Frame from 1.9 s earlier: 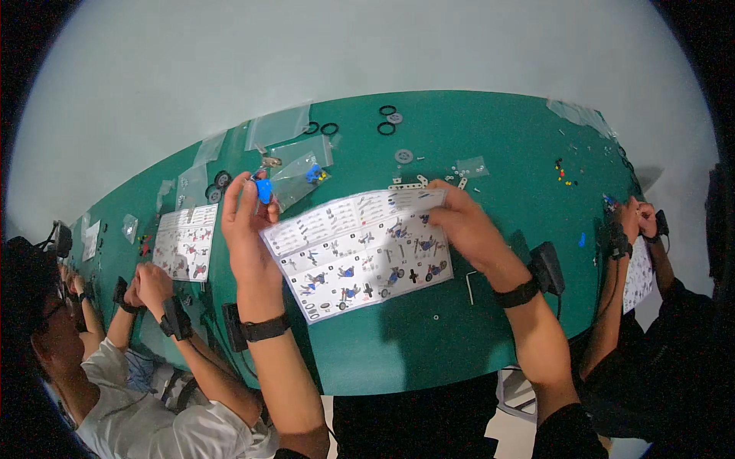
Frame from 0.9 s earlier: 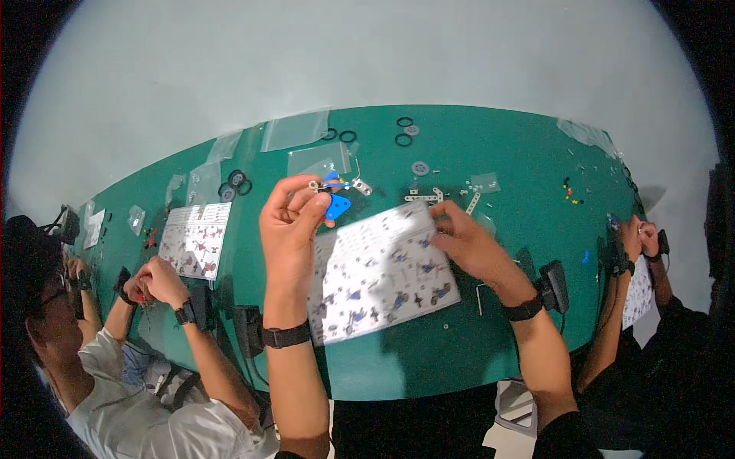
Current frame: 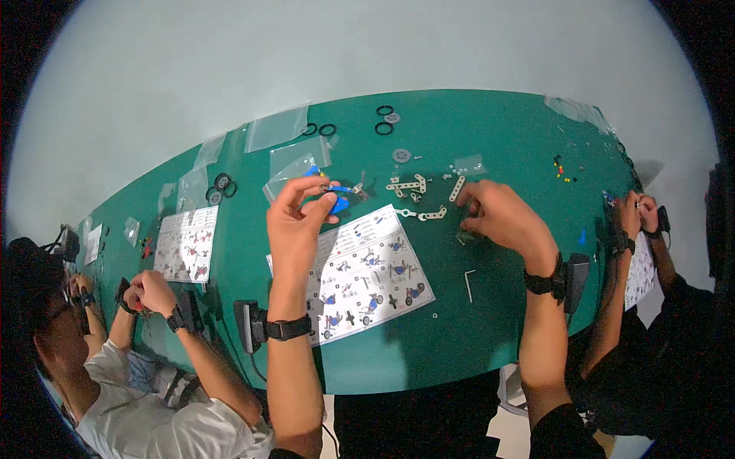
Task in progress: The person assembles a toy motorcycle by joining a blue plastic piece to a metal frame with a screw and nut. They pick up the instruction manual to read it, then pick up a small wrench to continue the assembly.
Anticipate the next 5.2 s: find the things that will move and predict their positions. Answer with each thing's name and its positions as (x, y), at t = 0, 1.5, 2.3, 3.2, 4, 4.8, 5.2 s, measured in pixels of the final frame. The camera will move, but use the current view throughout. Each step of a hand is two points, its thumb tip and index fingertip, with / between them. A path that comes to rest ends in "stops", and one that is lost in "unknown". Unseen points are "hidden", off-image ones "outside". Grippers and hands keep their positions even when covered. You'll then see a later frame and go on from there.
blue and metal toy motorcycle assembly: (339, 196) (360, 204) (365, 206) (378, 211) (381, 218) stops
left hand: (332, 196)/(327, 179) (353, 202)/(350, 186) (358, 204)/(356, 188) (372, 210)/(370, 192) (377, 214)/(376, 197) stops
right hand: (468, 225)/(467, 207) (451, 216)/(461, 207) (455, 217)/(464, 213) (454, 207)/(452, 205) (442, 212)/(440, 202) (446, 220)/(441, 205) (445, 218)/(447, 209)

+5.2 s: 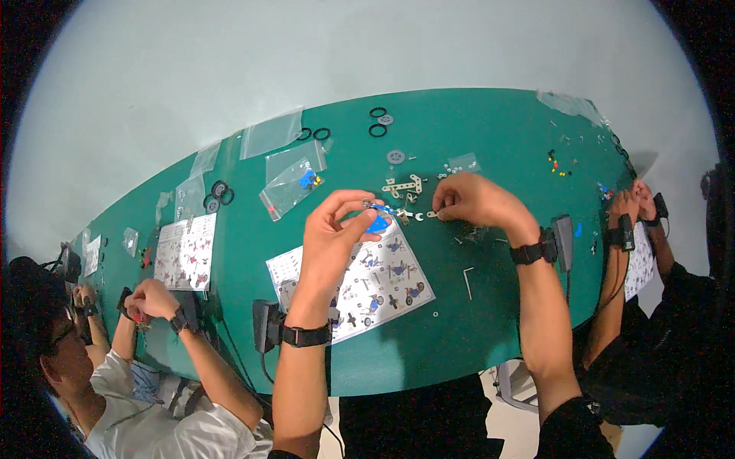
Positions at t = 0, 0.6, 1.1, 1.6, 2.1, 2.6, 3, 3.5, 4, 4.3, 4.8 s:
blue and metal toy motorcycle assembly: (378, 217) (377, 213) (377, 215) (381, 217) (380, 218) (369, 232) hidden hidden hidden (364, 242) (364, 242)
left hand: (374, 212)/(372, 196) (370, 209)/(368, 192) (370, 210)/(369, 194) (374, 213)/(373, 196) (375, 213)/(374, 197) (376, 235)/(382, 217) (391, 223)/(392, 214) (426, 204)/(424, 199) (423, 205)/(422, 202) (424, 209)/(416, 204) (422, 210)/(414, 206)
right hand: (441, 216)/(443, 208) (458, 217)/(467, 210) (457, 216)/(468, 216) (456, 209)/(464, 206) (453, 207)/(456, 206) (449, 208)/(449, 201) (445, 210)/(447, 203) (444, 210)/(443, 200) stops

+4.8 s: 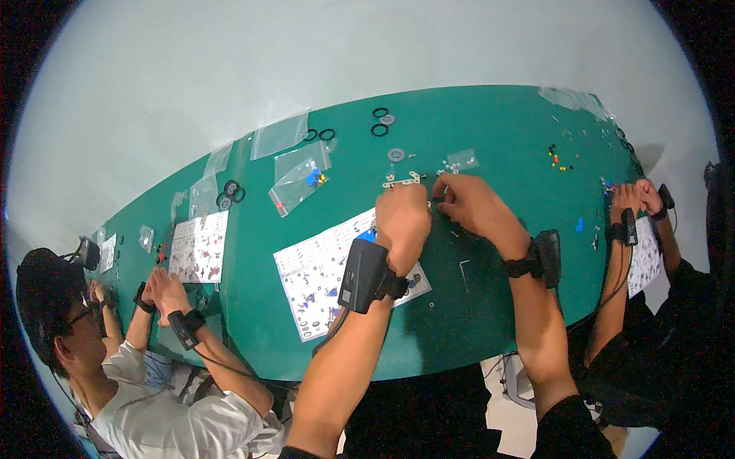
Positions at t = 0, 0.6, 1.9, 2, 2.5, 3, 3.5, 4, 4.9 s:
blue and metal toy motorcycle assembly: (366, 235) hidden hidden hidden hidden hidden hidden hidden (368, 197)
short curved perforated metal strip: hidden hidden hidden (427, 210) (424, 211) (422, 211) (423, 214) (424, 212) (392, 213)
left hand: (422, 206)/(414, 202) (419, 201)/(419, 194) (422, 205)/(417, 200) (418, 213)/(412, 207) (411, 205)/(400, 201) (409, 208)/(400, 202) (408, 212)/(400, 204) (386, 233)/(374, 221) (372, 203)/(372, 210)
right hand: (444, 207)/(441, 193) (443, 202)/(441, 191) (439, 203)/(441, 192) (439, 205)/(442, 194) (436, 206)/(440, 194) (432, 208)/(434, 196) (427, 213)/(431, 207) (429, 208)/(433, 206) (402, 209)/(406, 214)

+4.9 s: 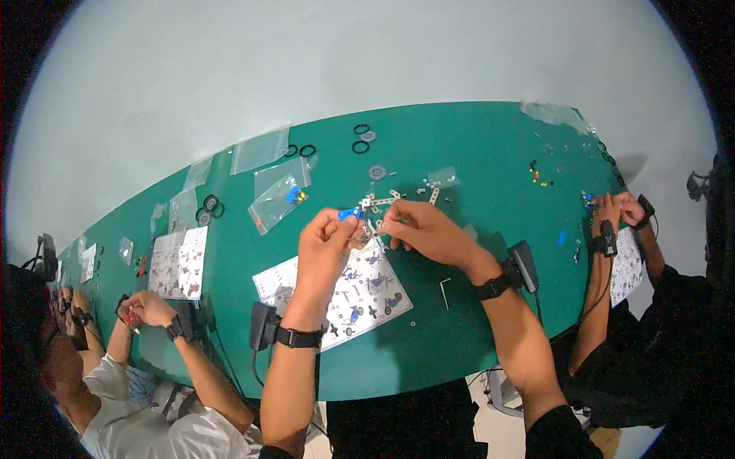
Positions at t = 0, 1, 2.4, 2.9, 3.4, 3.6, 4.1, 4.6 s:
blue and metal toy motorcycle assembly: (354, 213) (352, 224) (345, 225) stops
short curved perforated metal strip: (378, 231) (380, 203) (374, 225) stops
right hand: (388, 227)/(392, 231) (396, 206)/(394, 211) (384, 221)/(383, 214) (376, 226)/(374, 220) (378, 224)/(376, 218) (379, 220)/(376, 218) (383, 217)/(380, 212) (384, 218)/(380, 209)

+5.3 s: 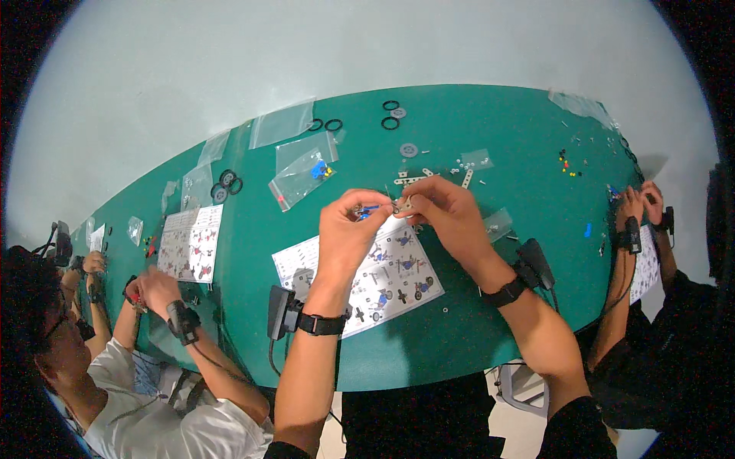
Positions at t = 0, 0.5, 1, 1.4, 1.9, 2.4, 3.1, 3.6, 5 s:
blue and metal toy motorcycle assembly: (367, 212) (366, 212) (370, 215) (389, 199) (376, 202) (366, 202) (367, 199) (365, 198) (349, 188)
short curved perforated metal strip: (402, 208) (399, 211) (399, 211) (413, 195) (405, 202) (402, 203) (404, 204) (400, 200) (394, 194)
left hand: (388, 208)/(387, 205) (388, 210)/(390, 203) (392, 209)/(386, 190) (385, 196)/(391, 199) (395, 204)/(399, 206) (387, 202)/(389, 207) (386, 201)/(392, 205) (384, 198)/(390, 200) (373, 193)/(374, 192)
right hand: (415, 197)/(405, 193) (407, 208)/(403, 200) (405, 219)/(407, 207) (419, 194)/(423, 189) (411, 204)/(417, 197) (409, 204)/(407, 189) (411, 199)/(410, 189) (412, 199)/(408, 189) (403, 224)/(400, 197)

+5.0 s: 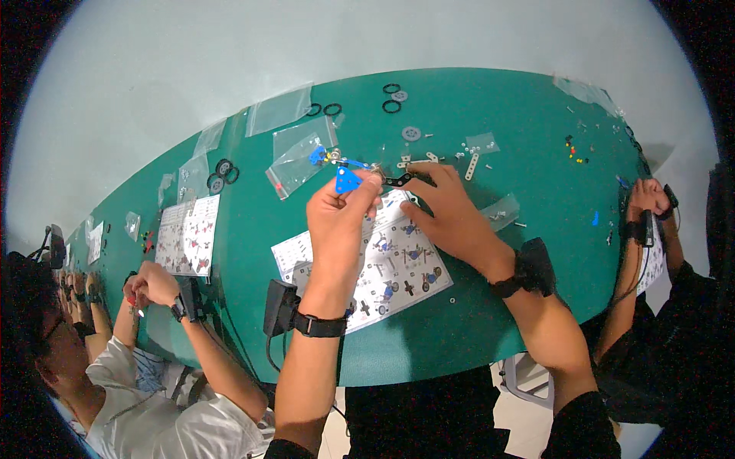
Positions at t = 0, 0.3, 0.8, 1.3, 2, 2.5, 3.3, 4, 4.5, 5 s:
white instruction sheet: (365, 263) (366, 262) (371, 245) (378, 237) (377, 222) stops
blue and metal toy motorcycle assembly: (349, 174) (350, 176) (314, 171) (310, 172) (303, 174) (298, 176) (299, 174) (296, 175) (298, 174) hidden
short curved perforated metal strip: (397, 180) (398, 183) (360, 170) (359, 171) (352, 171) (348, 172) (349, 171) (346, 171) (349, 169) hidden
left hand: (376, 179)/(376, 178) (372, 179)/(375, 184) (336, 169)/(340, 175) (331, 172)/(337, 176) (324, 171)/(329, 175) (317, 175)/(321, 174) stops
right hand: (407, 211)/(404, 183) (405, 212)/(407, 187) (421, 183)/(424, 175) (431, 174)/(433, 164) (436, 170)/(441, 162) (438, 170)/(440, 159) (439, 171)/(442, 160) (439, 172)/(441, 162) stops

